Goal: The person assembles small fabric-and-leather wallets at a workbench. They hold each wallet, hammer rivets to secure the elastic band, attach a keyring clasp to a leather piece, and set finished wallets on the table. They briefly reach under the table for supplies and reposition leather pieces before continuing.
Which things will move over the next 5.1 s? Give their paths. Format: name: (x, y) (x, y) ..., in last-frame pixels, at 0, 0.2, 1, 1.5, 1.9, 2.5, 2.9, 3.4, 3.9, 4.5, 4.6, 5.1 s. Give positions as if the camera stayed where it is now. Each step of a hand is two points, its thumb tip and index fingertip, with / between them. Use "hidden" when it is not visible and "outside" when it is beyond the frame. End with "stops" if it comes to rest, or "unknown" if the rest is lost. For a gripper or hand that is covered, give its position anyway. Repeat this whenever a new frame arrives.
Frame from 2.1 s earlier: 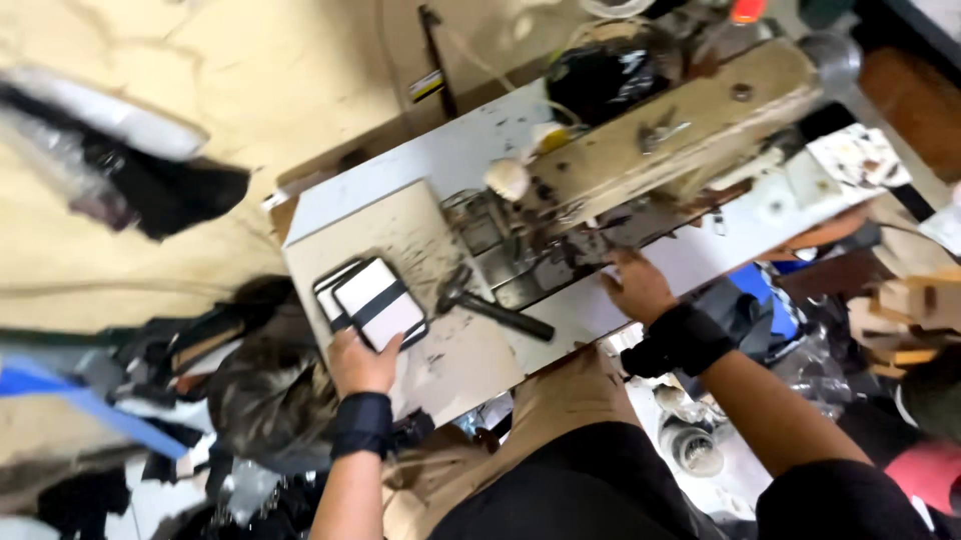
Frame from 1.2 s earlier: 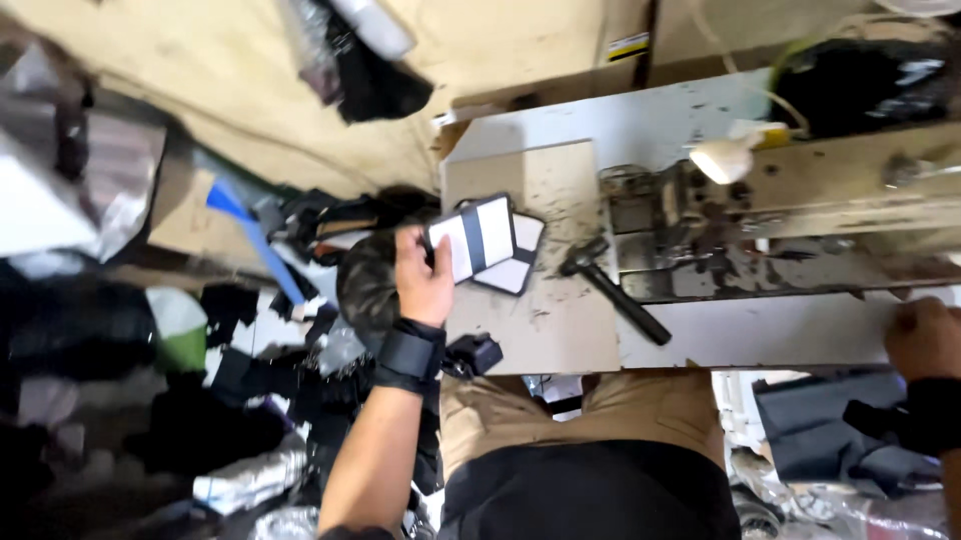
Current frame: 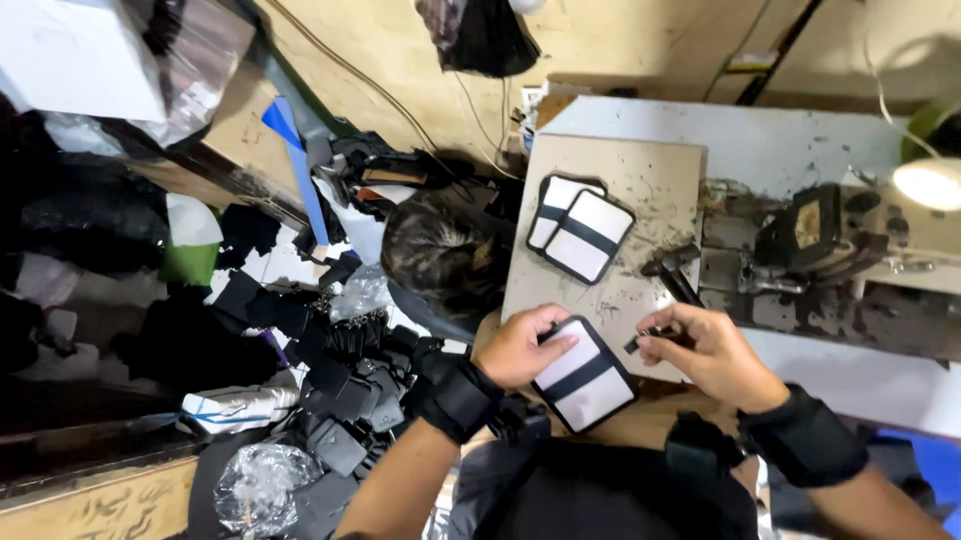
black wallet with white lining and elastic band: (577, 375) (588, 371) (600, 373) (599, 372) (598, 375) (596, 374) (598, 377) (598, 380) stops
metal keyring clasp with leather tab: (649, 337) (650, 329) (643, 322) (640, 322) (638, 326) (634, 329) (631, 329) (630, 332) (634, 339) stops
left hand: (578, 337)/(578, 325) (580, 332)/(582, 324) (605, 335)/(609, 329) (608, 336)/(612, 329) (606, 337)/(610, 331) (606, 340)/(609, 331) (608, 343)/(608, 335) (610, 346)/(610, 340) (606, 349)/(604, 348) stops
right hand: (644, 341)/(638, 327) (636, 338)/(635, 323) (627, 331)/(626, 317) (626, 330)/(626, 315) (628, 333)/(627, 318) (623, 334)/(626, 322) (628, 331)/(622, 321) (626, 344)/(616, 329) (621, 349)/(614, 346) (623, 348)/(612, 344) (624, 344)/(612, 341) (620, 353)/(611, 342)

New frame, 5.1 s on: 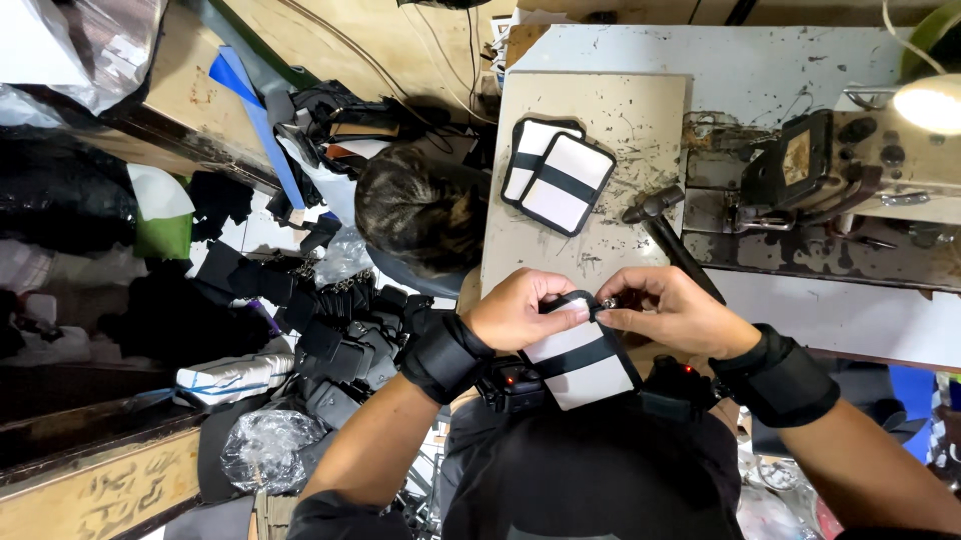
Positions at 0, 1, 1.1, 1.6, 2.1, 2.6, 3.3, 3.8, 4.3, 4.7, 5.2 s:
black wallet with white lining and elastic band: (575, 353) (548, 255) (549, 257) (549, 263) (546, 261) (549, 262) (547, 262) (549, 259) (548, 259) (548, 262) (470, 289)
hammer with black handle: (674, 246) (674, 246) (674, 246) (674, 246) (674, 246) (672, 233) (598, 296) (603, 303) (603, 292) (606, 283) (661, 235)
metal keyring clasp with leather tab: (611, 303) (611, 276) (609, 279) (601, 287) (598, 284) (605, 282) (605, 282) (605, 282) hidden hidden hidden
left hand: (584, 317)/(582, 314) (554, 307)/(571, 288) (553, 312)/(570, 290) (561, 314)/(579, 294) (562, 317)/(581, 293) (561, 316)/(578, 291) (546, 309)/(559, 281) (549, 306)/(556, 282) (539, 311)/(558, 278) (544, 308)/(560, 280) (459, 330)/(473, 302)
right hand: (600, 318)/(592, 306) (632, 277)/(619, 267) (635, 286)/(626, 274) (612, 297)/(607, 280) (614, 291)/(610, 275) (676, 259)/(686, 234) (613, 320)/(630, 314) (615, 325)/(631, 316) (615, 316)/(629, 304) (619, 307)/(636, 297) (675, 259)/(686, 239)

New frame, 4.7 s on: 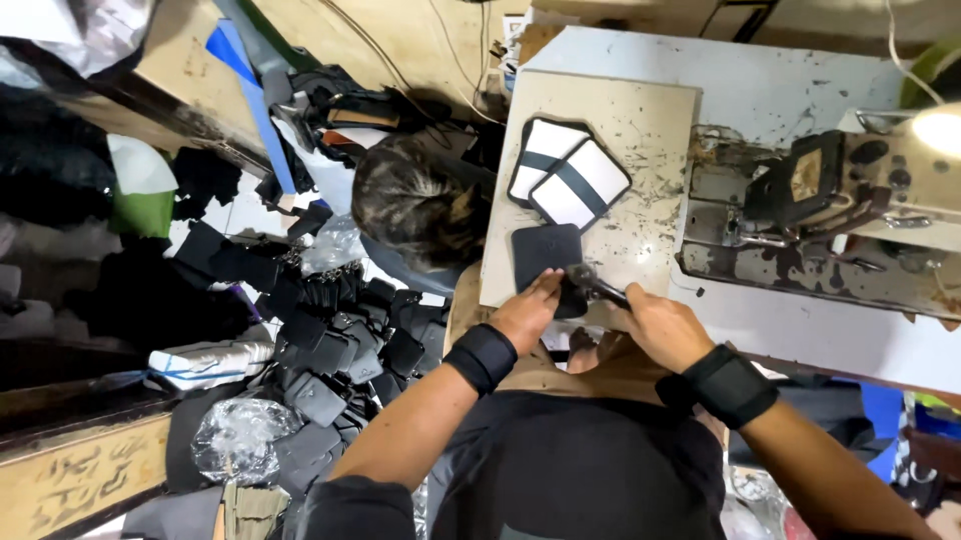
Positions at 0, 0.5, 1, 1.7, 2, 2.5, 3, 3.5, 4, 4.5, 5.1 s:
black wallet with white lining and elastic band: (548, 270) (472, 290) (316, 345) hidden hidden hidden hidden hidden hidden hidden hidden
hammer with black handle: (608, 293) (661, 251) (668, 243) (679, 272) stops
left hand: (541, 316)/(559, 288) (458, 331)/(475, 304) (320, 390)/(324, 358) (488, 323)/(487, 281) (509, 306)/(514, 267) (505, 306)/(509, 269) (512, 306)/(513, 271) (508, 308)/(514, 270) (517, 312)/(522, 273) (522, 319)/(527, 280) (517, 319)/(524, 285)
right hand: (619, 318)/(635, 309) (673, 276)/(684, 257) (671, 268)/(685, 257) (601, 316)/(598, 278) (607, 321)/(604, 284) (616, 320)/(609, 284) (616, 322)/(616, 279) (615, 317)/(612, 282) (610, 325)/(610, 284) (615, 328)/(619, 294) (619, 315)/(613, 294)

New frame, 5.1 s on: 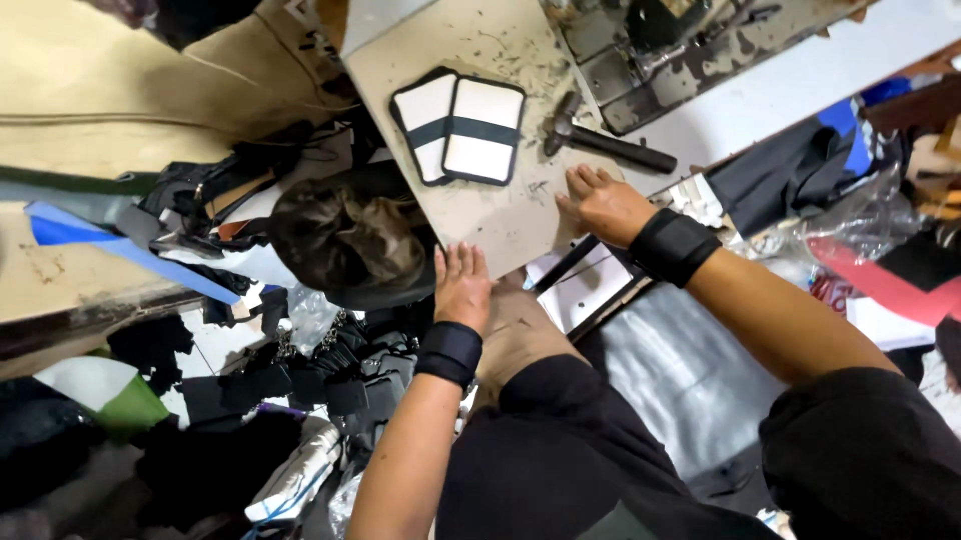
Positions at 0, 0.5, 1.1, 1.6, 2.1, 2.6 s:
left hand: (491, 281)/(475, 248) (491, 285)/(467, 253) (494, 281)/(473, 247) (482, 276)/(467, 241) (478, 284)/(454, 250) (469, 290)/(444, 260)
right hand: (573, 215)/(556, 200) (571, 220)/(553, 204) (579, 233)/(564, 199) (578, 225)/(560, 195) (572, 234)/(555, 205) (669, 246)/(672, 233)

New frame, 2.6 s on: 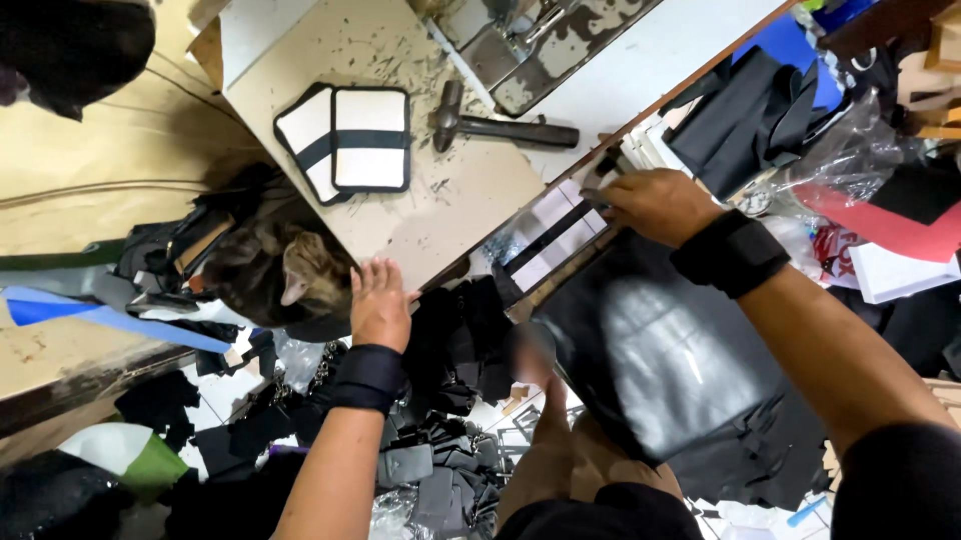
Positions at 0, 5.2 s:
stool with black leather seat: (661, 345) (782, 283)
left hand: (417, 289)/(390, 261) (662, 327)/(669, 308)
right hand: (604, 214)/(608, 199) (736, 186)/(736, 183)

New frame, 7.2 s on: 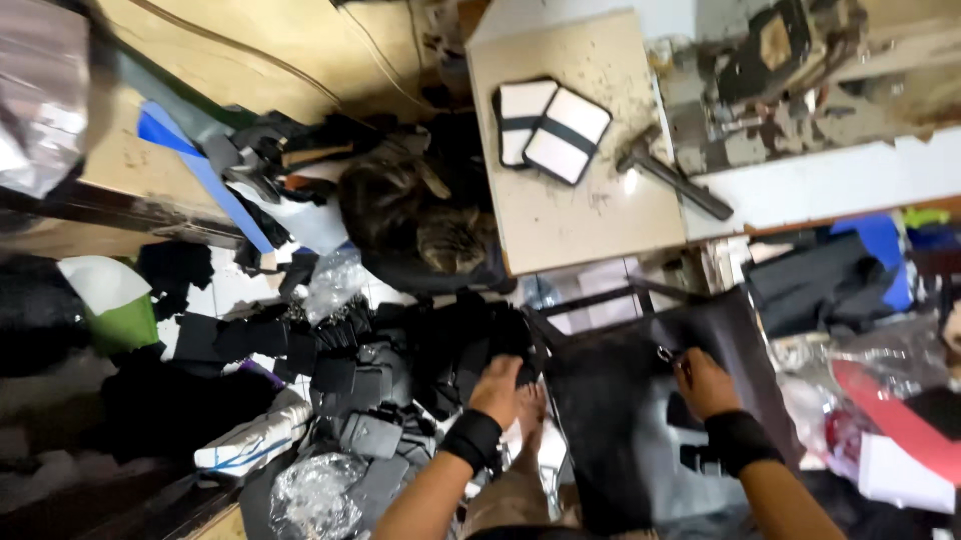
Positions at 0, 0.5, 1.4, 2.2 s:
metal keyring clasp: (667, 355) (696, 327) (734, 162) (741, 167)
stool with black leather seat: (653, 413) (662, 408) (668, 419) (665, 443)
left hand: (521, 392)/(520, 361) (570, 391)/(578, 354) (574, 393)/(606, 358) (565, 428)/(592, 378)
right hand: (676, 369)/(683, 362) (709, 343)/(713, 336) (746, 171)/(748, 163) (843, 217)/(834, 207)

